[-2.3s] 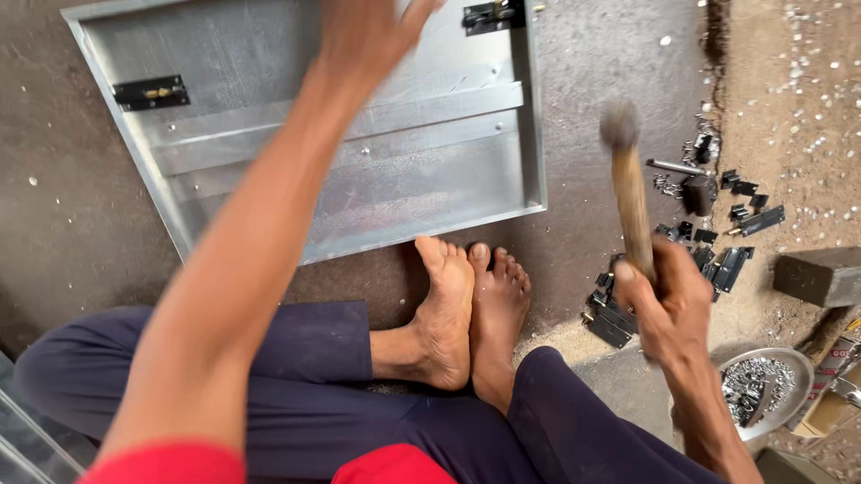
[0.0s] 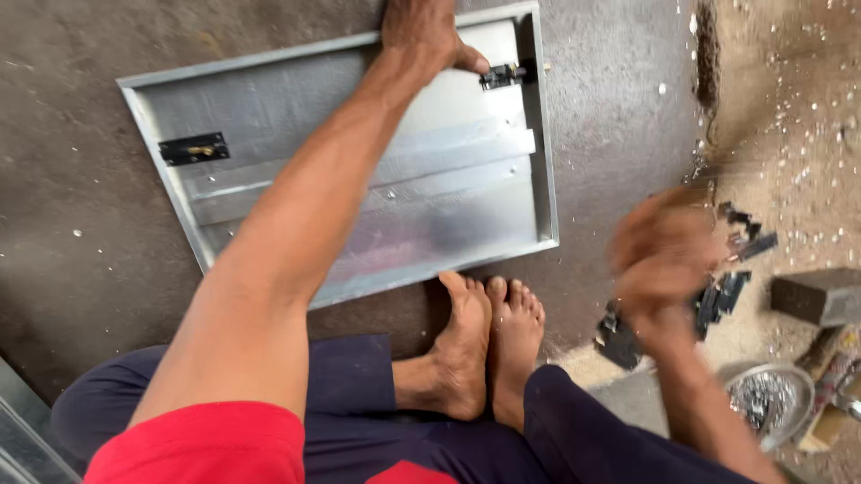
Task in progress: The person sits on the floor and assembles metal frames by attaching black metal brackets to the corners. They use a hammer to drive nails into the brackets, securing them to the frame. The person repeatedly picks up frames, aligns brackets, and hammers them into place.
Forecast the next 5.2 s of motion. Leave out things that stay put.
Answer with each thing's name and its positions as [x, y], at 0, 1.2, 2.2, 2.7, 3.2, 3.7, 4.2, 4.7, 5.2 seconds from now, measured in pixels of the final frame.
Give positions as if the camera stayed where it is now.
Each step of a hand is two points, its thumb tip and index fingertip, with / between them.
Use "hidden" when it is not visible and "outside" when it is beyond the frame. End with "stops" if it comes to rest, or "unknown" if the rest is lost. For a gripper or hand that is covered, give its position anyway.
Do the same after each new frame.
shallow galvanized metal tray: hidden outside hidden hidden hidden outside outside [652, 116] [245, 157]
wooden-handled ball-peen hammer: [700, 181] [577, 188] stops
right hand: [582, 238]/[571, 255] [517, 257]/[509, 237] unknown

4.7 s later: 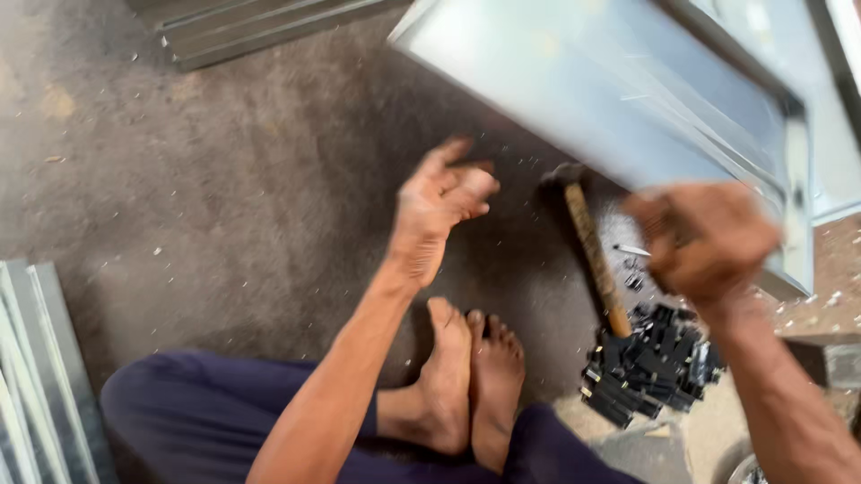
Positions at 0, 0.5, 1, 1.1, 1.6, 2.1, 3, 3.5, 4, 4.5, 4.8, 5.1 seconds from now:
shallow galvanized metal tray: [626, 108] [359, 184] [344, 202] stops
black latch bracket with brass pin: hidden hidden hidden hidden [605, 309] [551, 228] [442, 226] [450, 226] stops
left hand: [470, 206]/[463, 152] [416, 265]/[406, 264] [463, 267]/[441, 258] [490, 258]/[475, 254] [580, 288]/[586, 271] [549, 252]/[533, 232] [432, 230]/[433, 226] [445, 242]/[440, 226] [445, 240]/[439, 228] [449, 227]/[430, 231] [448, 242]/[438, 229] [447, 240]/[442, 231]
right hand: [645, 192]/[651, 205] [446, 281]/[445, 244] [720, 341]/[742, 339] [716, 347]/[739, 339] [671, 295]/[668, 285] [673, 283]/[672, 281] [489, 252]/[483, 243] [495, 232]/[489, 214] [482, 222]/[487, 216] [671, 237]/[671, 231] [679, 245]/[681, 247] [682, 248]/[685, 251]

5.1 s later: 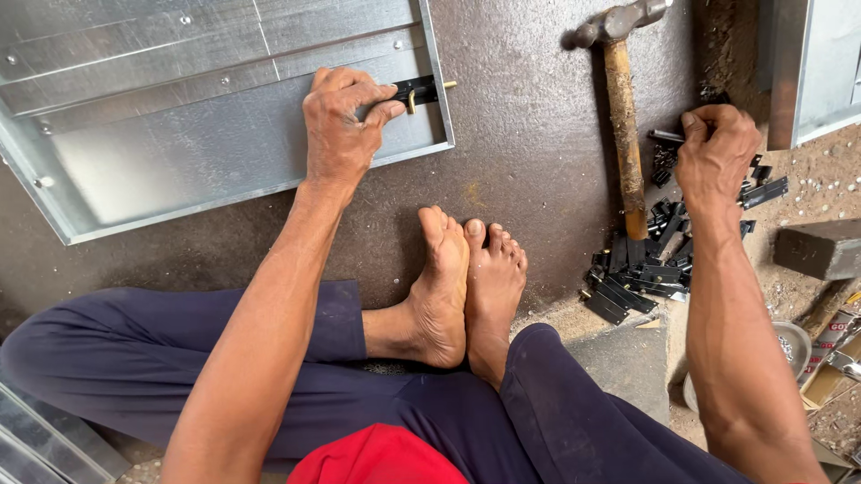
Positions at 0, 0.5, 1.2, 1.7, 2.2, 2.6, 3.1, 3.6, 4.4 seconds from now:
wooden-handled ball-peen hammer: [624, 124] [624, 124] [624, 124] [620, 106] [508, 124] [498, 113] [584, 248] [576, 227] [536, 113]
black latch bracket with brass pin: [413, 91] [411, 89] [443, 75] [444, 72] [437, 76] [438, 70] [420, 73] stops
thin steel punch rod: [666, 136] [666, 136] [666, 136] [666, 136] [666, 136] [666, 136] [666, 136] [599, 115] [426, 63]
left hand: [405, 105]/[398, 93] [403, 102]/[396, 92] [433, 91]/[425, 76] [427, 80]/[424, 76] [427, 81]/[416, 85] [425, 79]/[417, 81] [619, 110]/[649, 108] [473, 26]/[483, 8] [423, 67]/[433, 45]
right hand: [695, 112]/[697, 116] [462, 63]/[457, 59] [466, 86]/[479, 92] [613, 158]/[647, 147] [528, 191]/[527, 215] [522, 175]/[525, 197] [587, 296]/[577, 318] [580, 281]/[574, 305] [549, 203]/[553, 232]

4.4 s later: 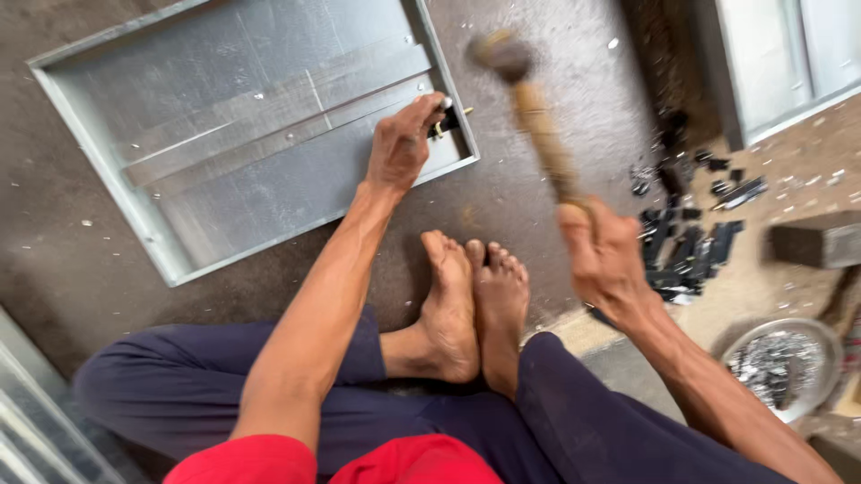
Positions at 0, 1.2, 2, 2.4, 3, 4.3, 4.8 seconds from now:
shallow galvanized metal tray: [262, 121] [262, 121] [262, 121] [262, 121] [262, 121] [210, 95] [247, 110]
wooden-handled ball-peen hammer: [542, 137] [583, 211] [562, 144] [750, 200] [600, 231] stops
black latch bracket with brass pin: [443, 122] [443, 122] [443, 122] [443, 122] [444, 117] [421, 31] [423, 83]
thin steel punch rod: [445, 104] [613, 199] stops
thick dark cylindrical punch: hidden [467, 103] [457, 93] [451, 92] [528, 171] hidden hidden
left hand: [439, 109]/[447, 90] [490, 123]/[488, 107] [434, 98]/[448, 69] [441, 102]/[446, 77] [448, 134]/[441, 111] [384, 119]/[360, 117] [403, 168]/[378, 159]
right hand: [564, 210]/[570, 238] [598, 247]/[625, 222] [557, 215]/[560, 240] [584, 201]/[564, 208] [665, 201]/[668, 211] [473, 180]/[472, 163] [440, 178]/[438, 167]

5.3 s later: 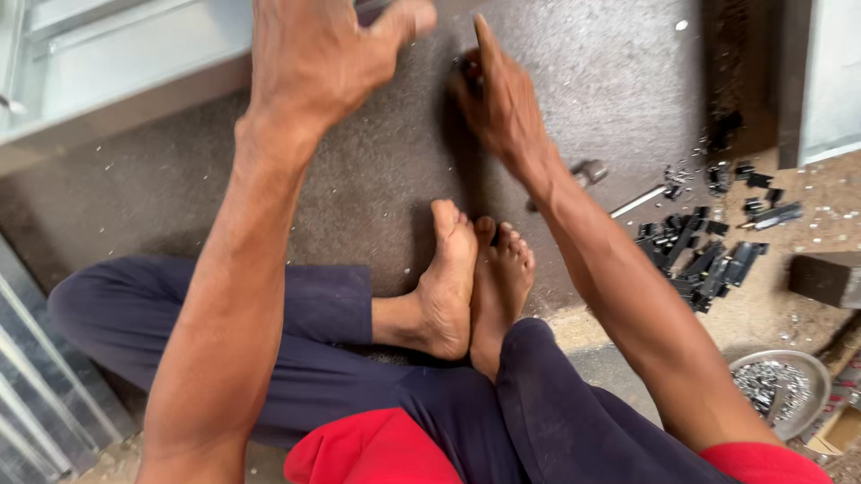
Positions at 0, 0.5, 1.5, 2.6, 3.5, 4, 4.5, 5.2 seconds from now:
shallow galvanized metal tray: [175, 34] [286, 73] [287, 63] [284, 47] [281, 33] outside outside [276, 29]
wooden-handled ball-peen hammer: [581, 188] [598, 237] [530, 142] [634, 84] [571, 178] stops
black latch bracket with brass pin: [289, 26] [37, 2] stops
left hand: [413, 34]/[378, 16] [432, 124]/[417, 111] [433, 131]/[426, 121] [447, 25]/[429, 20] [458, 46]/[429, 26] [391, 129]/[388, 107] [180, 108]/outside [389, 149]/[359, 145]
right hand: [455, 87]/[477, 26] [600, 275]/[632, 277] [537, 204]/[544, 233] [579, 188]/[561, 202] [575, 232]/[580, 243] [522, 192]/[542, 171] [428, 104]/[448, 60] [604, 152]/[659, 119]

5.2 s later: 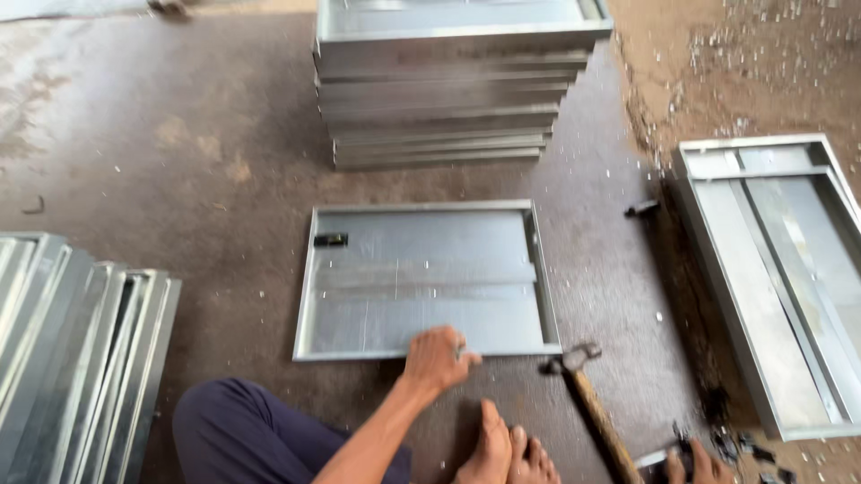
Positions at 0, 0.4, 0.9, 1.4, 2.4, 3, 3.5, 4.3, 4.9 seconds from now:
shallow galvanized metal tray: [424, 280] [409, 296] [398, 305] [391, 299] stops
wooden-handled ball-peen hammer: [599, 417] [599, 417] [599, 417] [599, 417] [599, 417] [599, 417] [599, 417] [599, 417] [606, 365]
black latch bracket with brass pin: hidden hidden hidden hidden [465, 350] [470, 314] [502, 268] [524, 263] [524, 268]
left hand: [478, 360]/[456, 354] [457, 376]/[434, 373] [484, 399]/[462, 392] [548, 392]/[546, 391] [456, 360]/[457, 338] [447, 319]/[460, 313] [496, 269]/[499, 266] [515, 270]/[514, 261] [513, 274]/[512, 267]
right hand: [633, 399]/[668, 382] [612, 369]/[638, 346] outside/[715, 470] [698, 477]/[711, 454] [694, 373]/[709, 361] [666, 329]/[668, 325] [535, 264]/[535, 247] [540, 294]/[551, 284] [612, 397]/[618, 401]

